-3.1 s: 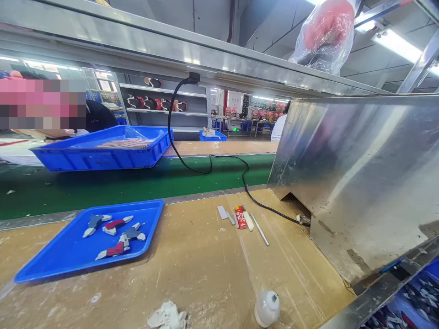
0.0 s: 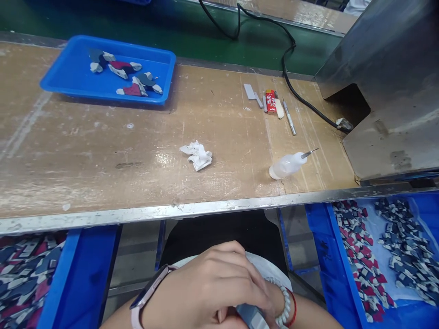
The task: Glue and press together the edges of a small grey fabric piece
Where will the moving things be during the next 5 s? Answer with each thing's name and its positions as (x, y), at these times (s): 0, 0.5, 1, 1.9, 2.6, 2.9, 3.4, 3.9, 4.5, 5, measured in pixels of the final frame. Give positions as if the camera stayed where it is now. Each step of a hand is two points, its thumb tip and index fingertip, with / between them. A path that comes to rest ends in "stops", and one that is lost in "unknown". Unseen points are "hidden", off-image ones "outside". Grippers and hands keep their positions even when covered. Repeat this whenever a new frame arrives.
small grey-blue piece with white ends: (252, 318) (247, 261) (248, 253) (247, 247) (250, 256) (245, 262) (243, 278) (239, 278) (251, 269) (238, 258)
left hand: outside/(279, 322) (250, 269)/(255, 241) (258, 268)/(254, 235) (248, 253)/(242, 234) (239, 260)/(237, 246) (226, 257)/(235, 249) unknown

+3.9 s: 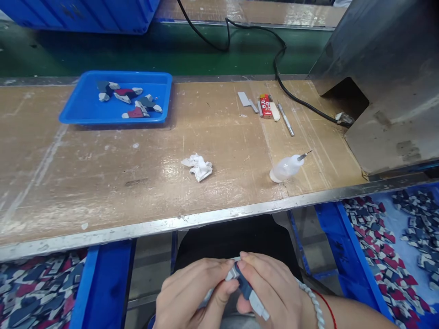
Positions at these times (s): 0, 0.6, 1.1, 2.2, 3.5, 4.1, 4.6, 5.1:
small grey-blue piece with white ends: (246, 287) (256, 277) (244, 266) (241, 264) (241, 252) stops
left hand: (235, 280)/(239, 275) (222, 261)/(237, 247) (239, 280)/(238, 252) (233, 243)/(242, 236) (233, 233)/(240, 236) stops
right hand: (241, 310)/(237, 270) (260, 301)/(243, 260) (265, 286)/(243, 253) (245, 249)/(234, 265) (246, 234)/(234, 249) (239, 234)/(233, 247) (240, 243)/(236, 256) (240, 242)/(236, 254)

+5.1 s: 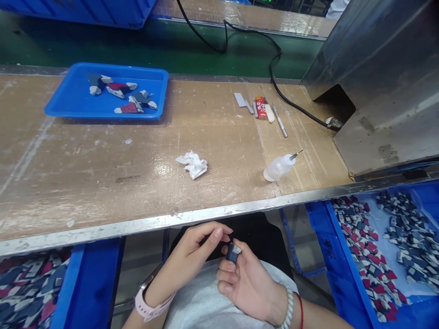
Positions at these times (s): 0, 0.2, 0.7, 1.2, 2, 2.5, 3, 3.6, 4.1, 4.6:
small grey-blue piece with white ends: (233, 253) (233, 252) (230, 262) (235, 263) (240, 271) (246, 287) (251, 290) (254, 273) (252, 274) (244, 265)
left hand: (225, 229)/(232, 235) (224, 230)/(232, 237) (231, 258)/(240, 250) (231, 270)/(230, 250) (230, 275)/(219, 286) (225, 283)/(222, 305) (229, 285)/(224, 299) (247, 287)/(227, 294) (241, 283)/(222, 294) (240, 270)/(220, 273)
right hand: (233, 240)/(229, 252) (239, 232)/(227, 250) (243, 231)/(222, 263) (236, 275)/(235, 258) (241, 289)/(234, 264) (246, 302)/(240, 271) (248, 313)/(244, 275) (255, 290)/(243, 265) (253, 293)/(239, 263) (240, 274)/(228, 253)

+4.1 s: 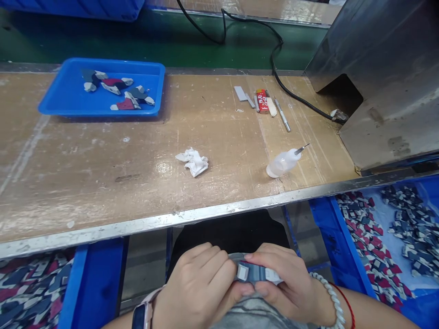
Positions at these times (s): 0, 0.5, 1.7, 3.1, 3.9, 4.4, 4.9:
small grey-blue piece with white ends: (257, 273) (248, 263) (245, 267) (229, 207) (228, 204) (231, 203) (232, 202)
translucent needle-tip glue bottle: (283, 164) (283, 164) (283, 164) (283, 164) (283, 164) (282, 162) (331, 179)
left hand: (246, 283)/(226, 293) (244, 269)/(224, 272) (232, 256)/(226, 280) (223, 205)/(229, 193) (223, 200)/(230, 185) (229, 203)/(234, 191) (230, 201)/(235, 190)
right hand: (259, 294)/(244, 262) (245, 273)/(231, 251) (244, 273)/(231, 259) (226, 216)/(226, 197) (227, 215)/(224, 193) (265, 175)/(275, 157) (362, 172)/(330, 171)

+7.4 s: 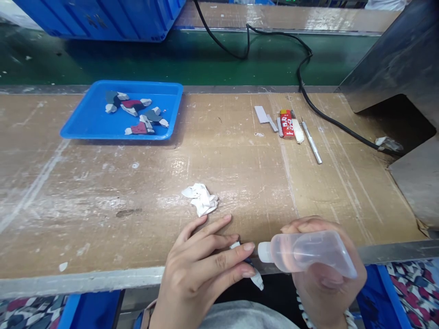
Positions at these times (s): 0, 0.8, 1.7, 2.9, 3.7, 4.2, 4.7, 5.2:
small grey-blue piece with white ends: (248, 265) (249, 274) (252, 276) outside outside outside outside outside
translucent needle-tip glue bottle: (309, 252) (356, 207) (331, 205) stops
left hand: (246, 266)/(253, 249) (252, 281)/(255, 253) (244, 272)/(247, 246) outside outside (207, 315)/outside (210, 314)/outside (214, 315)/outside
right hand: (319, 276)/(299, 235) (346, 208)/(373, 187) (250, 279)/(247, 270) outside outside outside outside outside

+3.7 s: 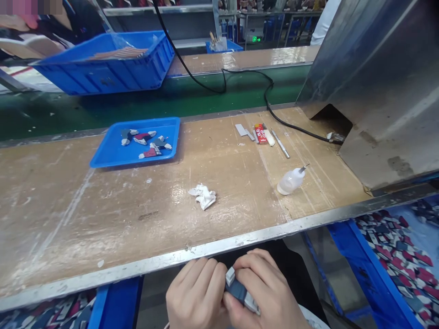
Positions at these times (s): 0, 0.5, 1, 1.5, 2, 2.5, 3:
small grey-blue piece with white ends: (239, 291) (240, 285) (242, 288) (245, 287) (249, 284) (248, 293) (248, 300)
left hand: (221, 281)/(226, 289) (217, 274)/(226, 291) (219, 274)/(229, 290) (222, 274)/(231, 292) (222, 286)/(248, 253) (234, 284)/(243, 256) (230, 288)/(241, 266)
right hand: (235, 288)/(234, 290) (234, 285)/(240, 294) (234, 288)/(246, 300) (236, 286)/(245, 293) (243, 283)/(240, 271) (242, 289)/(244, 295) (242, 295)/(244, 302)

